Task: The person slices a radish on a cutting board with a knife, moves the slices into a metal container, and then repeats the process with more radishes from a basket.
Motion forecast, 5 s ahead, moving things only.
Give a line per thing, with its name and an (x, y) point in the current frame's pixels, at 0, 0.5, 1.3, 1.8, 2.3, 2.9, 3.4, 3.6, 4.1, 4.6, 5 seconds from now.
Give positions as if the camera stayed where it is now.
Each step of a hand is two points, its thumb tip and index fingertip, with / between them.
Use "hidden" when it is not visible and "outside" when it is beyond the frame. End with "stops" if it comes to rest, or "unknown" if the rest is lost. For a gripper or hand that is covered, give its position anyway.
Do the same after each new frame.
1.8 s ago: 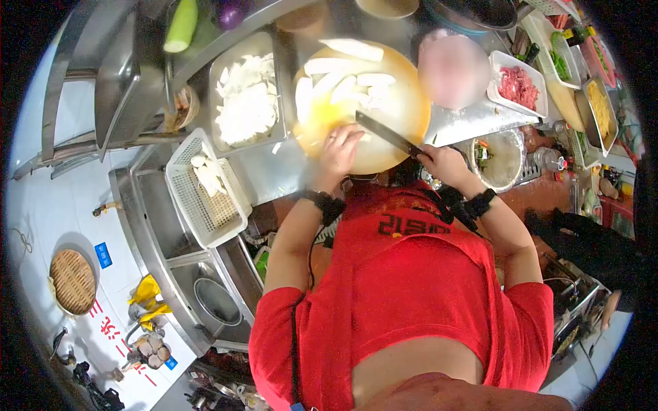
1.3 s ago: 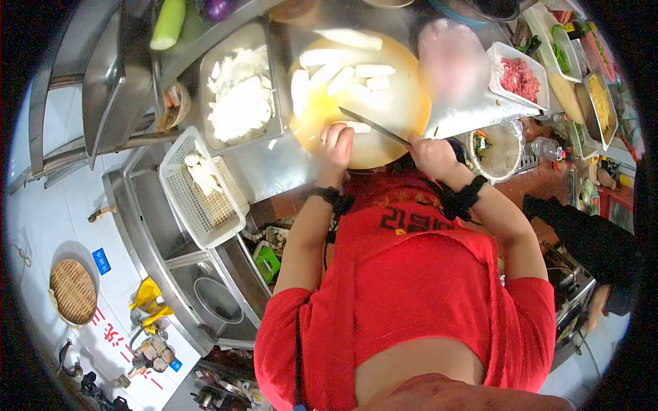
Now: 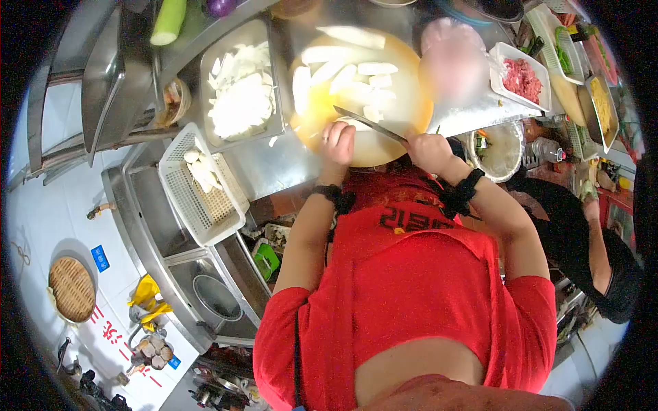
cleaver knife: (374, 126) (376, 124) (376, 126) (395, 118) (388, 125) (376, 124) (376, 123) (371, 123) (392, 117) (390, 127) (381, 129)
left hand: (352, 133)/(353, 128) (352, 133)/(352, 128) (352, 132)/(351, 129) (364, 127)/(363, 122) (358, 131)/(357, 127) (358, 131)/(357, 127) (357, 131)/(357, 129) (357, 132)/(356, 128) (355, 125)/(351, 121) (361, 136)/(358, 126) (361, 136)/(359, 132)
right hand: (406, 145)/(413, 142) (412, 148)/(416, 144) (409, 150)/(413, 143) (419, 142)/(428, 139) (418, 144)/(427, 140) (404, 144)/(414, 139) (407, 143)/(416, 141) (404, 145)/(409, 142) (420, 146)/(422, 144) (421, 157)/(420, 151) (413, 151)/(417, 148)

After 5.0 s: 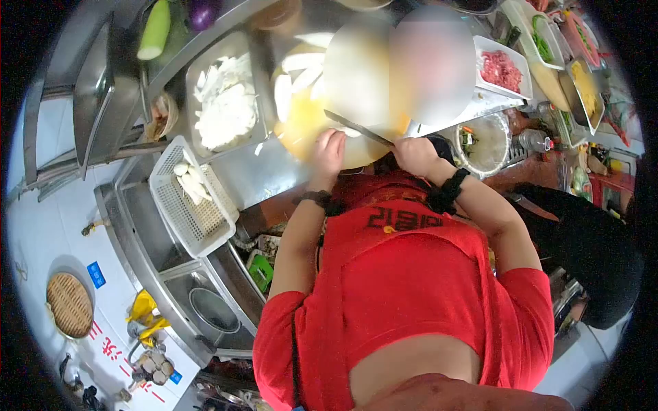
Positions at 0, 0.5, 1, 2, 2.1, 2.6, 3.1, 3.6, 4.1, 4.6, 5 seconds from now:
cleaver knife: (363, 130) (361, 130) (357, 131) (358, 132) (359, 133) (356, 128) (436, 100) (383, 99) (277, 77) (365, 140) (414, 123)
batch of white radish slices: hidden hidden (363, 108) (363, 108) (363, 108) (363, 108) (360, 101) (341, 103) (218, 102) hidden hidden
left hand: (344, 139)/(341, 135) (343, 137)/(340, 134) (343, 138)/(340, 134) (342, 138)/(341, 134) (342, 137)/(341, 134) (345, 139)/(341, 133) (363, 108)/(340, 86) (351, 106)/(325, 90) (258, 72)/(229, 64) (280, 74)/(279, 68) (360, 92)/(359, 79)
right hand: (396, 150)/(399, 147) (391, 147)/(399, 141) (389, 147)/(394, 142) (390, 149)/(398, 144) (392, 149)/(399, 145) (387, 145)/(392, 141) (477, 117)/(463, 100) (411, 111)/(399, 100) (305, 80)/(292, 77) (404, 157)/(399, 143) (443, 158)/(442, 147)

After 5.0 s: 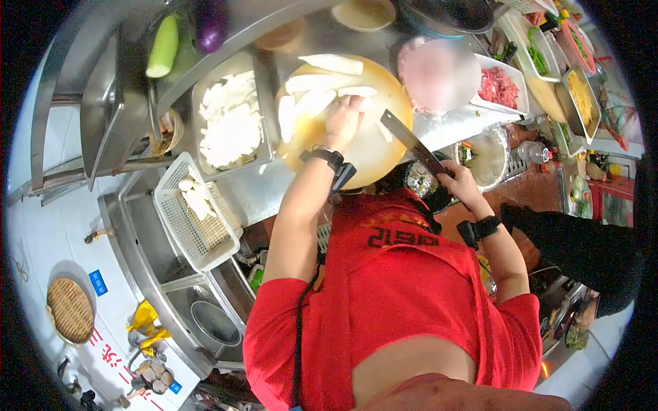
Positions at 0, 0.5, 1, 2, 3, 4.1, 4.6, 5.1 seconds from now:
cleaver knife: (413, 144) (385, 147) (368, 149) (362, 151) (369, 145) (379, 143) (373, 149) (368, 151)
short white radish piece: (360, 105) (346, 150) (348, 150) (348, 151) (351, 147) (345, 145) (351, 153) (352, 152)
left hand: (361, 113)/(360, 101) (345, 158)/(346, 150) (347, 159)/(348, 153) (346, 161)/(348, 155) (348, 152)/(344, 149) (344, 152)/(341, 146) (347, 157)/(347, 151) (346, 159)/(345, 154)
right hand: (440, 177)/(440, 167) (411, 170)/(414, 164) (398, 170)/(405, 165) (391, 171)/(397, 164) (396, 165)/(406, 162) (404, 163)/(411, 161) (403, 175)/(408, 168) (401, 171)/(403, 168)

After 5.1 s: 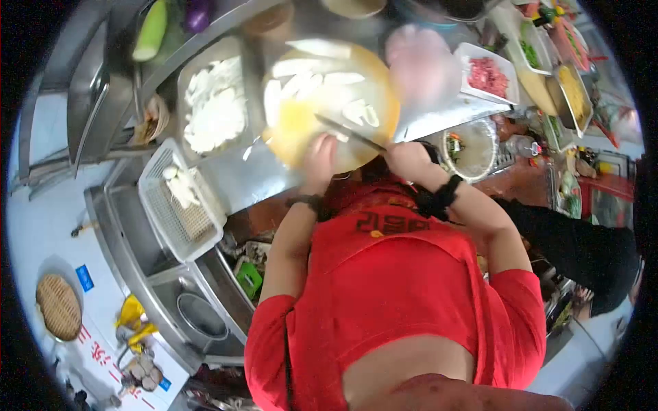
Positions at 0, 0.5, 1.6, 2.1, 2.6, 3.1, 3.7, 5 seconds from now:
cleaver knife: (355, 136) (350, 136) (351, 138) (378, 134) (411, 110) (328, 85) (279, 81) (356, 123)
batch of white radish slices: (361, 113) (361, 113) (361, 113) (351, 119) (368, 109) (288, 89) hidden hidden
left hand: (332, 144)/(331, 139) (335, 140)/(334, 139) (335, 141)/(333, 140) (343, 143)/(335, 132) (373, 116)/(354, 97) (307, 94)/(270, 79) (185, 128)/(170, 124) (191, 194)/(178, 189)
right hand: (388, 155)/(391, 153) (378, 155)/(387, 150) (380, 159)/(389, 153) (400, 142)/(405, 133) (448, 125)/(435, 112) (362, 94)/(348, 85) (336, 91)/(323, 72) (386, 154)/(385, 145)

